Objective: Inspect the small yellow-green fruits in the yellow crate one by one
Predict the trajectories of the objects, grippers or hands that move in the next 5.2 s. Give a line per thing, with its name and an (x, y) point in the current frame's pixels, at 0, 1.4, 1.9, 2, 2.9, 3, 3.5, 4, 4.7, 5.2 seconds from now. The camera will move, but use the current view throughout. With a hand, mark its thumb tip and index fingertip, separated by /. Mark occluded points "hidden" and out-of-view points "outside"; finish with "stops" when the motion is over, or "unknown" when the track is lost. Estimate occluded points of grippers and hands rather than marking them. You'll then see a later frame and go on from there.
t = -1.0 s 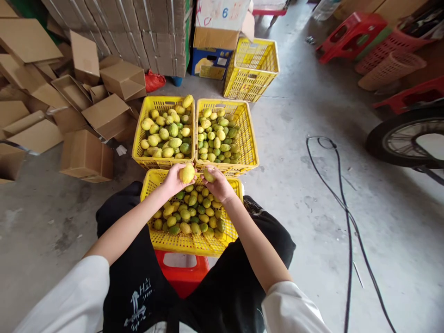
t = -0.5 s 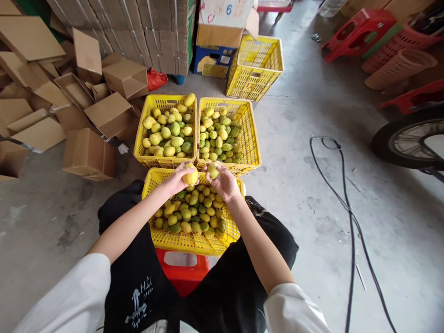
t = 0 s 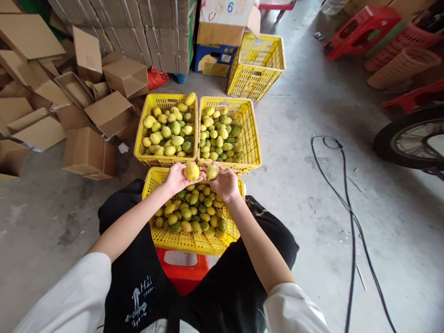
large yellow fruit: (191, 171) (188, 168) (195, 172) (191, 171) (190, 177) (188, 172) (192, 175) (193, 173) (195, 179) (193, 181)
small green-yellow fruit: (212, 172) (207, 175) (209, 177) (209, 175) (208, 177) (208, 174) (206, 176) (209, 173) (210, 181) (210, 180)
left hand: (188, 165)/(195, 160) (185, 159)/(192, 160) (194, 164)/(200, 165) (194, 163)/(195, 164) (193, 168)/(195, 168) (186, 162)/(192, 163) (198, 167)/(194, 168) (190, 167)/(198, 166) (197, 174)/(198, 171) (198, 172)/(197, 171)
right hand: (217, 170)/(216, 163) (205, 166)/(205, 167) (213, 172)/(207, 169) (214, 174)/(208, 169) (213, 173)/(205, 169) (214, 172)/(207, 167) (205, 170)/(206, 171) (213, 170)/(211, 166) (211, 174)/(209, 171) (208, 176)/(210, 171)

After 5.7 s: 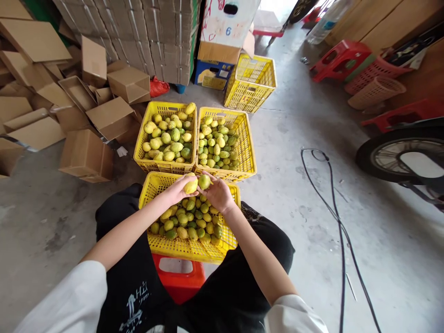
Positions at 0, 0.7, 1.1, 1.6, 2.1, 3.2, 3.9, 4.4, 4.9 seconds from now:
large yellow fruit: (191, 185) (190, 180) (193, 173) (196, 175) (190, 171) (192, 184) (190, 187) (185, 191) (181, 205)
small green-yellow fruit: (204, 181) (205, 181) (207, 173) (209, 175) (209, 173) (210, 189) (212, 188) (206, 194) (226, 176)
left hand: (199, 177)/(198, 177) (187, 172)/(196, 172) (196, 165)/(196, 165) (190, 169)/(200, 162) (193, 162)/(195, 161) (193, 179)/(189, 177) (188, 181)/(191, 178) (191, 182)/(191, 183) (187, 202)/(186, 205)
right hand: (211, 180)/(207, 174) (203, 172)/(206, 174) (207, 165)/(208, 167) (208, 166)/(210, 167) (211, 164)/(208, 162) (207, 183)/(208, 180) (216, 187)/(214, 181) (206, 190)/(200, 188) (218, 177)/(222, 174)

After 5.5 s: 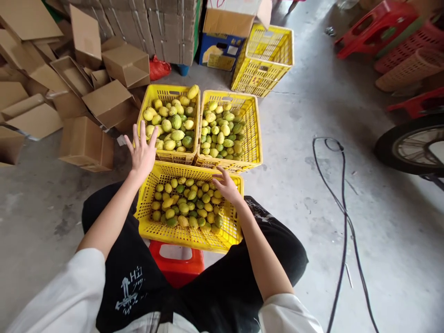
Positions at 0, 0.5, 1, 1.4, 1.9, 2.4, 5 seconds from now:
left hand: (154, 147)/(157, 132) (173, 193)/(173, 188) (158, 184)/(160, 175) (151, 178)/(144, 172) (150, 180)/(146, 174) (154, 181)/(149, 173) (153, 178)/(147, 171)
right hand: (211, 178)/(212, 165) (213, 202)/(210, 198) (222, 207)/(222, 203) (223, 213)/(222, 208) (198, 233)/(195, 220) (187, 219)/(179, 217) (167, 218)/(168, 219)

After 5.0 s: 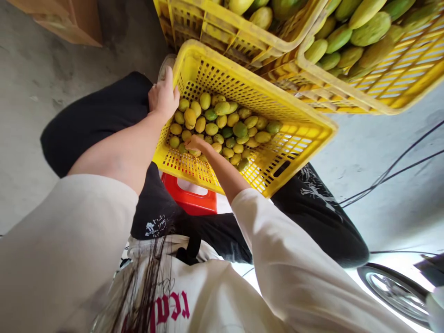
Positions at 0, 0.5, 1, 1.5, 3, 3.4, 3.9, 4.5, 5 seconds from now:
yellow-green fruit: hidden hidden hidden hidden hidden hidden hidden (215, 158) (223, 211)
left hand: (176, 86)/(164, 66) (177, 87)/(165, 67) (177, 88)/(166, 67) (178, 87)/(169, 67) (179, 88)/(166, 76) (184, 86)/(169, 74) (186, 85)/(168, 70) (214, 120)/(200, 90) (221, 179)/(216, 171)
right hand: (185, 147)/(186, 146) (196, 151)/(188, 149) (192, 140)/(189, 139) (206, 114)/(210, 104) (189, 154)/(195, 147) (189, 154)/(196, 147) (189, 151)/(196, 143) (204, 140)/(207, 135) (225, 204)/(221, 181)

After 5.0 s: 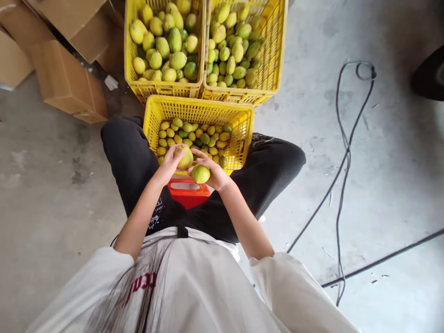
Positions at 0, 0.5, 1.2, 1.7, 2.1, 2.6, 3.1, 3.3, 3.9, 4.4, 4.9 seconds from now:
round yellow fruit: (184, 157) (179, 155) (177, 148) (182, 155) (180, 148) (182, 151) (184, 151) (187, 153) (183, 150) (188, 155) (187, 153)
yellow-green fruit: (201, 173) (215, 151) (205, 153) (207, 161) (209, 150) (206, 156) (208, 154) (205, 155) (206, 151) (203, 159) (205, 155)
left hand: (186, 146)/(185, 147) (175, 141)/(184, 144) (165, 137)/(181, 134) (174, 134)/(189, 139) (167, 135)/(184, 133) (172, 135)/(189, 136) (178, 136)/(188, 135) (186, 141)/(188, 136) (182, 139)/(180, 132) (188, 144)/(186, 137) (194, 149)/(190, 141)
right hand: (194, 159)/(190, 153) (216, 141)/(207, 148) (213, 149)/(206, 139) (207, 149)/(207, 150) (218, 142)/(209, 138) (207, 152)/(208, 144) (209, 144)/(206, 143) (202, 148)/(206, 145) (211, 142)/(209, 141) (198, 149)/(204, 149) (202, 146)/(202, 145)

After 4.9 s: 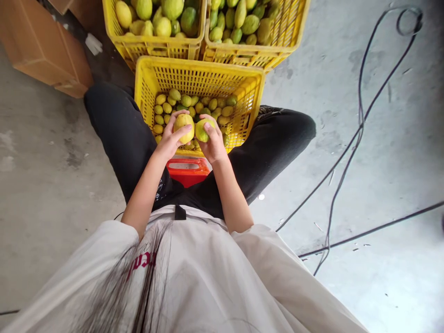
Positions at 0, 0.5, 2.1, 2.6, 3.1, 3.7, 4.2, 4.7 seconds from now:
left hand: (192, 123)/(187, 113) (186, 122)/(187, 116) (190, 122)/(190, 117) (192, 116)/(192, 116) (186, 116)/(189, 116) (187, 113)/(188, 112) (190, 116)/(189, 116) (191, 119)/(189, 117)
right hand: (201, 118)/(202, 118) (195, 127)/(207, 122) (205, 120)/(207, 119) (195, 127)/(203, 120) (204, 118)/(203, 118) (199, 119)/(201, 121) (198, 123)/(204, 118) (196, 126)/(205, 119)

